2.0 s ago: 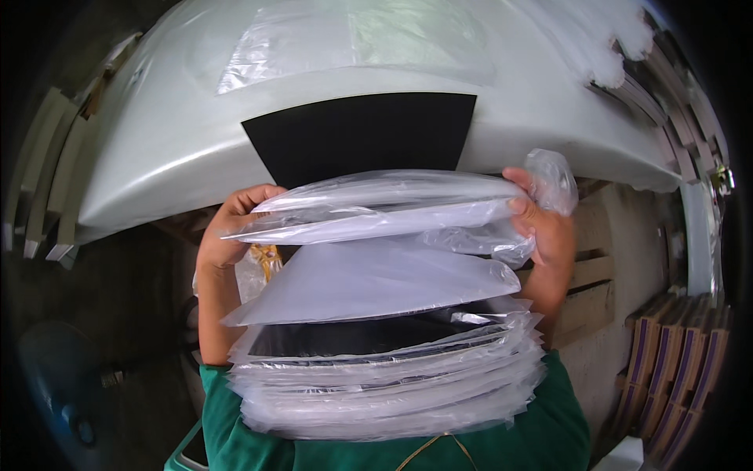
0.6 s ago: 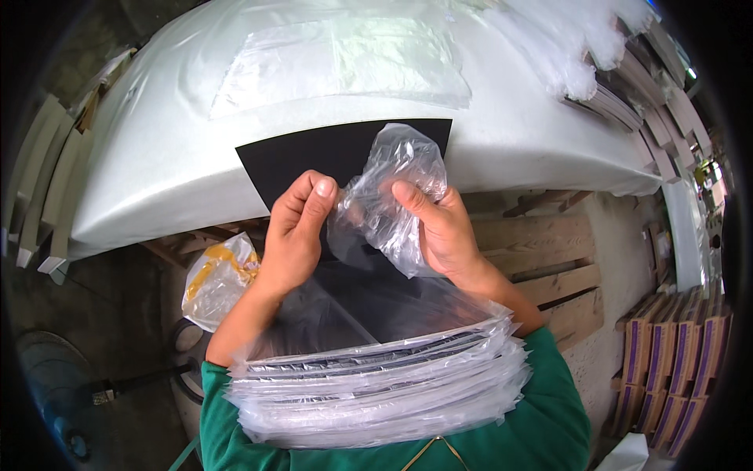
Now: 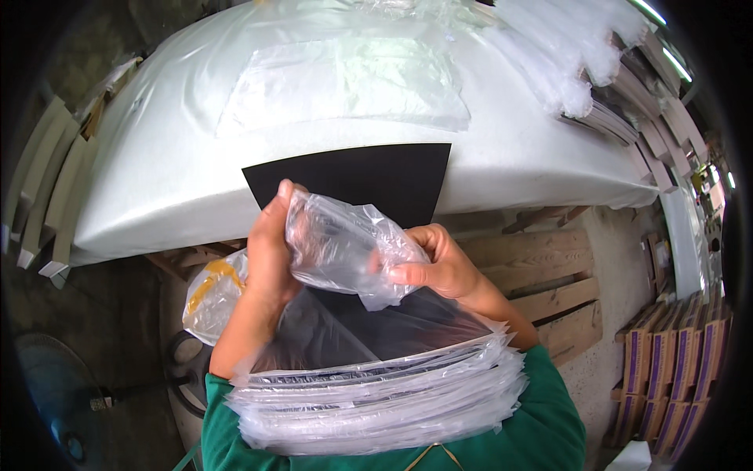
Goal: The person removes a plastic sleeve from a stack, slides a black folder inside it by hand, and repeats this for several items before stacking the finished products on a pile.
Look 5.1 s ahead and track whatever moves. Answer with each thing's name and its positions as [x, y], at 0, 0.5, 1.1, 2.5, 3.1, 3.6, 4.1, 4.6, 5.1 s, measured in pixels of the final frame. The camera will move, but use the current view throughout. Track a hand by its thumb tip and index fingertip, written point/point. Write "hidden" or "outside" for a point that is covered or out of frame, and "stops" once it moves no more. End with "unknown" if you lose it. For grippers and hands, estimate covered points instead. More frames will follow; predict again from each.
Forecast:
black folder sheet with white back: [353, 183] [353, 183] [353, 183] [333, 279] [373, 327] stops
clear plastic sleeve: [351, 247] [414, 251] [338, 245] [335, 271] [374, 333] stops
clear plastic sleeve: hidden hidden hidden hidden hidden [348, 84] [329, 63] [324, 227] [363, 250]
left hand: [304, 203]/[324, 216] [331, 292]/[332, 277] [224, 280]/[239, 256] [282, 285]/[287, 282] [238, 145]/[238, 147] [352, 95]/[347, 92] [322, 21]/[313, 22] [407, 276]/[408, 263] [418, 290]/[419, 276]
right hand: [407, 265]/[391, 248] [492, 206]/[468, 200] [429, 239]/[432, 222] [415, 269]/[411, 263] [462, 211]/[454, 203] [410, 271]/[397, 265] [421, 253]/[401, 242] [453, 194]/[423, 178] [418, 212]/[395, 207]

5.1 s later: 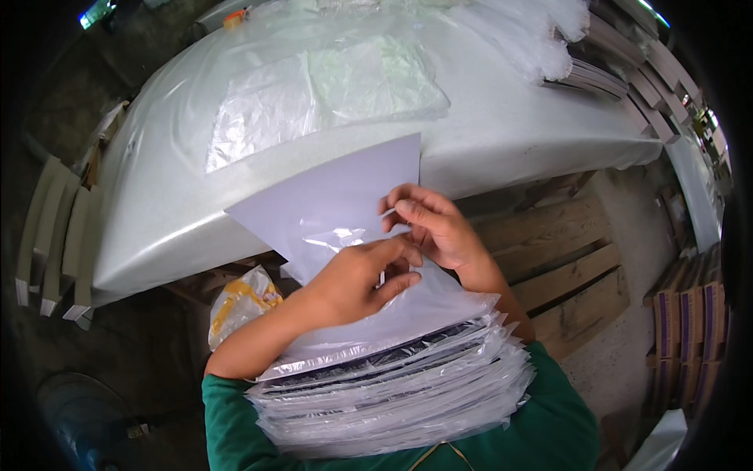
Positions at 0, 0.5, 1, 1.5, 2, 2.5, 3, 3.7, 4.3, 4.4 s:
white-faced folder sheet: [335, 198] [335, 198] [335, 198] [335, 198] [335, 198] [335, 198] [335, 198] [345, 236] [346, 240] [357, 254]
clear plastic sleeve: [353, 253] [388, 254] [379, 271] [378, 266] [358, 276] [407, 257] [359, 265] [335, 220] [342, 236] [357, 249]
left hand: [413, 285]/[412, 270] [356, 242]/[353, 218] [366, 248]/[362, 252] [356, 240]/[355, 243] [327, 239]/[337, 251] [327, 279]/[337, 271] [267, 295]/[289, 275] [251, 234]/[259, 240] [299, 283]/[306, 285] [308, 291]/[309, 292]
right hand: [401, 207]/[380, 206] [418, 237]/[414, 236] [393, 260]/[372, 225] [394, 222]/[391, 225] [396, 251]/[393, 257] [474, 187]/[460, 200] [461, 229]/[434, 195] [449, 166]/[435, 148] [420, 244]/[418, 248] [414, 246]/[411, 249]

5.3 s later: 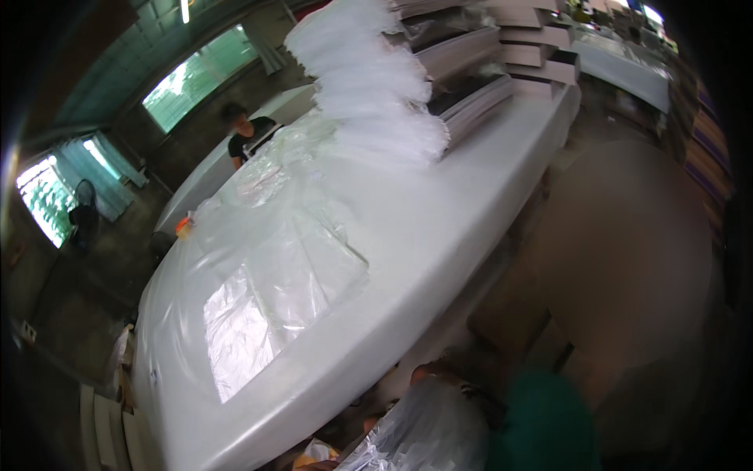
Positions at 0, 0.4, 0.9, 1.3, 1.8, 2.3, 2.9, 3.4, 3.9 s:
stack of plastic-sleeved folders: [418, 436] [416, 448] outside outside [424, 395] [370, 334] [210, 350] [280, 229] [258, 241]
left hand: [289, 439]/[303, 426] [311, 456]/[318, 435] outside/[335, 466] outside/[273, 454] [432, 464]/[425, 454] [398, 425]/[378, 408] [294, 281]/[317, 280] [303, 232]/[321, 245] [321, 222]/[296, 227]

